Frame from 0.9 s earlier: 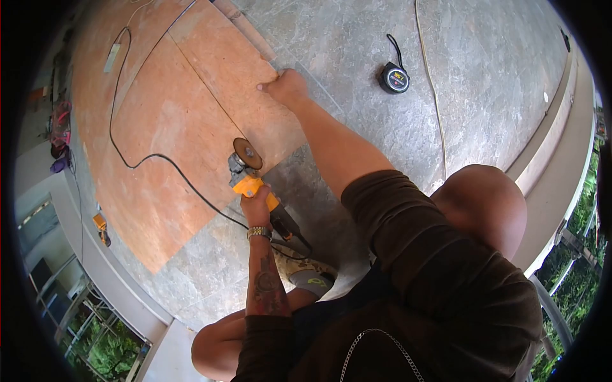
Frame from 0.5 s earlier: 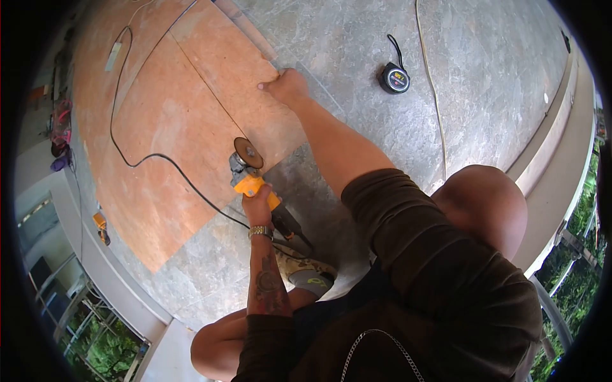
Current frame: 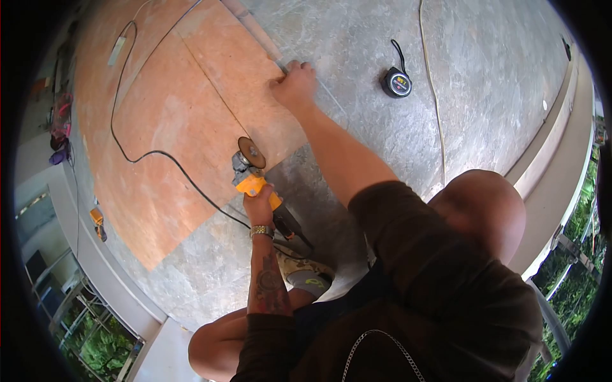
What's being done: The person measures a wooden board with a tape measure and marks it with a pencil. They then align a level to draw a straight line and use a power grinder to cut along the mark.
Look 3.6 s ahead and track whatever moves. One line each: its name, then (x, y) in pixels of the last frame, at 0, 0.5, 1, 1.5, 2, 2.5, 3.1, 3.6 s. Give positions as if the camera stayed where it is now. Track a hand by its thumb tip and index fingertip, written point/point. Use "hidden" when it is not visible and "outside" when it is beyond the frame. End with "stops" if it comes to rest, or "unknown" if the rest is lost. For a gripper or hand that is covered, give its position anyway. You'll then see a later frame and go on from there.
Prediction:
yellow angle grinder: (256, 186) (256, 187) (258, 190) (258, 187) (260, 191) (259, 188) (260, 191) (232, 182)
left hand: (271, 185)/(266, 182) (273, 186)/(269, 184) (275, 189)/(268, 187) (274, 186)/(267, 183) (277, 190)/(269, 186) (275, 189)/(267, 186) (276, 190)/(268, 188) (245, 181)/(242, 177)
right hand: (275, 81)/(292, 76) (284, 244)/(288, 233) (274, 237)/(283, 218) (275, 234)/(283, 216) (277, 237)/(285, 219) (275, 236)/(281, 218) (277, 237)/(284, 219) (261, 235)/(266, 205)

